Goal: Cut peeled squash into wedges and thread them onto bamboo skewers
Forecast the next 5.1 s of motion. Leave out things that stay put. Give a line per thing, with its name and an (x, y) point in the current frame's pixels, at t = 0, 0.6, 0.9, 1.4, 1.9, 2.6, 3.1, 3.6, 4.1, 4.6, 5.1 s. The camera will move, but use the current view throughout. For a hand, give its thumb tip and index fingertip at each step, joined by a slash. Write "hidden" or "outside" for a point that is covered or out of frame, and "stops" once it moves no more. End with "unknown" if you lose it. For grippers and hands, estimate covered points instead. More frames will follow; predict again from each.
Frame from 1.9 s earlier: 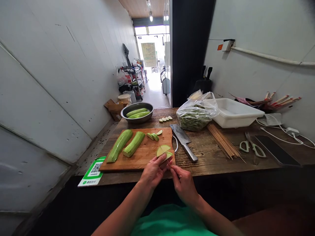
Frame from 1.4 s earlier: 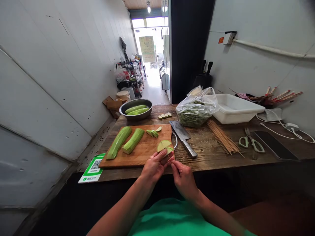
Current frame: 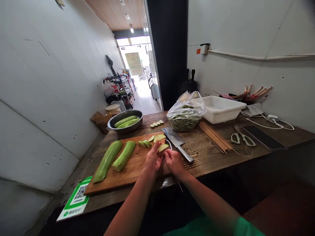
bamboo skewer with squash wedges: (163, 147) (164, 154) (165, 152) (166, 156) (166, 162) (161, 169) (161, 169) stops
pale green squash wedge: (142, 144) (142, 144) (142, 144) (143, 145) (147, 156) stops
left hand: (159, 142)/(161, 143) (160, 147)/(160, 146) (149, 144)/(148, 141) (139, 145)/(142, 144) (145, 156)/(145, 155) (143, 156)/(145, 153) (143, 156)/(146, 153) (144, 155)/(146, 153) stops
right hand: (165, 153)/(162, 158) (167, 162)/(163, 166) (168, 160)/(164, 164) (170, 162)/(166, 167) (170, 172)/(167, 174) (166, 177)/(163, 179) (166, 177)/(163, 179) stops

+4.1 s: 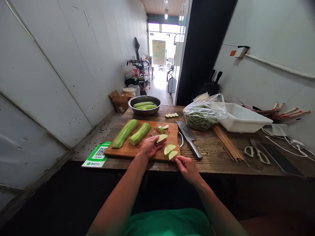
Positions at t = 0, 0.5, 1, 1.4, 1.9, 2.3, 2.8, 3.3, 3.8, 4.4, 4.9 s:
bamboo skewer with squash wedges: (171, 153) (171, 152) (171, 152) (171, 152) (170, 152) (170, 152) (170, 152) (170, 150) (169, 149) (169, 148) (170, 146)

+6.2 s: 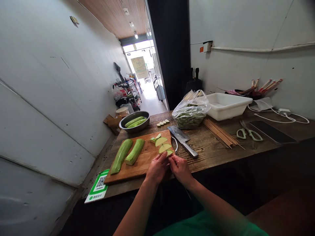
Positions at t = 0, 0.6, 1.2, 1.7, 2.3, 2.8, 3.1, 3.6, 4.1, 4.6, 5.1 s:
left hand: (166, 152)/(168, 152) (163, 149)/(163, 148) (164, 151)/(163, 149) (166, 151)/(166, 151) (165, 151)/(163, 151) (165, 150)/(166, 150) (160, 145)/(160, 144) (156, 144)/(159, 144) (154, 143)/(155, 141) stops

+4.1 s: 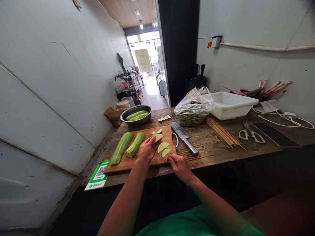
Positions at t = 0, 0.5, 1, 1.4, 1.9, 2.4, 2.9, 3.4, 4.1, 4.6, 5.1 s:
bamboo skewer with squash wedges: (165, 149) (166, 149) (167, 148) (173, 145) (172, 146) (172, 146) (166, 151) stops
pale green squash wedge: (158, 137) (160, 138) (162, 139) (169, 137) (168, 137) (167, 138) (160, 143) stops
right hand: (169, 158)/(168, 163) (170, 158)/(167, 162) (171, 156)/(169, 161) (175, 153)/(173, 158) (175, 154)/(173, 159) (175, 154)/(173, 159) (172, 159)/(170, 164) (172, 160)/(170, 164) (172, 160)/(172, 167) (172, 160)/(170, 165) (172, 160)/(169, 165)

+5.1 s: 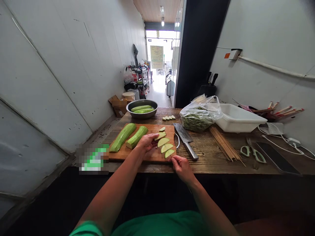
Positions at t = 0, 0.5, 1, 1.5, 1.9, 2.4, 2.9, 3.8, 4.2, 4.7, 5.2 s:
bamboo skewer with squash wedges: (168, 150) (169, 148) (170, 147) (170, 148) (171, 145) (169, 147) (169, 148) (165, 141) (162, 141) (163, 131) (164, 130)
pale green squash wedge: (163, 142) (165, 140) (168, 138) (169, 139) (169, 137) (166, 139) (165, 140) (162, 132) (159, 131) (160, 122) (162, 123)
pale green squash wedge: (161, 135) (163, 134) (164, 133) (165, 133) (167, 131) (164, 133) (164, 133) (160, 125) (158, 124) (157, 115) (160, 117)
left hand: (159, 135)/(159, 134) (160, 132)/(161, 133) (167, 136)/(167, 137) (167, 138)/(168, 138) (165, 134)/(168, 136) (163, 130)/(163, 131) (164, 131)/(166, 131) (163, 141)/(164, 142) (162, 142)/(161, 141) (164, 132)/(162, 131) (166, 131)/(164, 131)
right hand: (172, 159)/(168, 163) (172, 157)/(169, 161) (173, 157)/(171, 162) (173, 157)/(170, 161) (175, 155)/(171, 159) (173, 157)/(170, 161) (173, 157)/(169, 162) (167, 153)/(163, 159) (165, 156)/(161, 156) (167, 146)/(161, 144) (167, 142)/(162, 144)

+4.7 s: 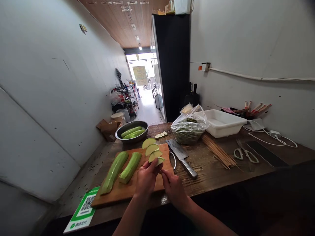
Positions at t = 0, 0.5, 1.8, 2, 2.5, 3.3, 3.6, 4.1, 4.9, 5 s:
bamboo skewer with squash wedges: (157, 159) (159, 155) (159, 156) (159, 156) (157, 158) (157, 158) (157, 159) (157, 158) (161, 153) (161, 154)
pale green squash wedge: (149, 143) (152, 143) (152, 143) (151, 144) (149, 146) (149, 146) (149, 147) (151, 145) (155, 141) (155, 141)
left hand: (158, 160)/(156, 159) (160, 156)/(158, 156) (157, 152)/(157, 151) (157, 153)/(157, 152) (151, 149)/(152, 148) (153, 148)/(154, 148) (147, 145)/(149, 146) (150, 145)/(151, 144) (164, 154)/(162, 155) (164, 155)/(162, 155)
right hand: (163, 175)/(157, 173) (163, 168)/(159, 172) (163, 168)/(159, 170) (163, 167)/(159, 170) (163, 169)/(159, 173) (163, 169)/(159, 173) (163, 169)/(159, 173) (163, 169)/(160, 175) (166, 166)/(161, 169) (166, 166)/(161, 169)

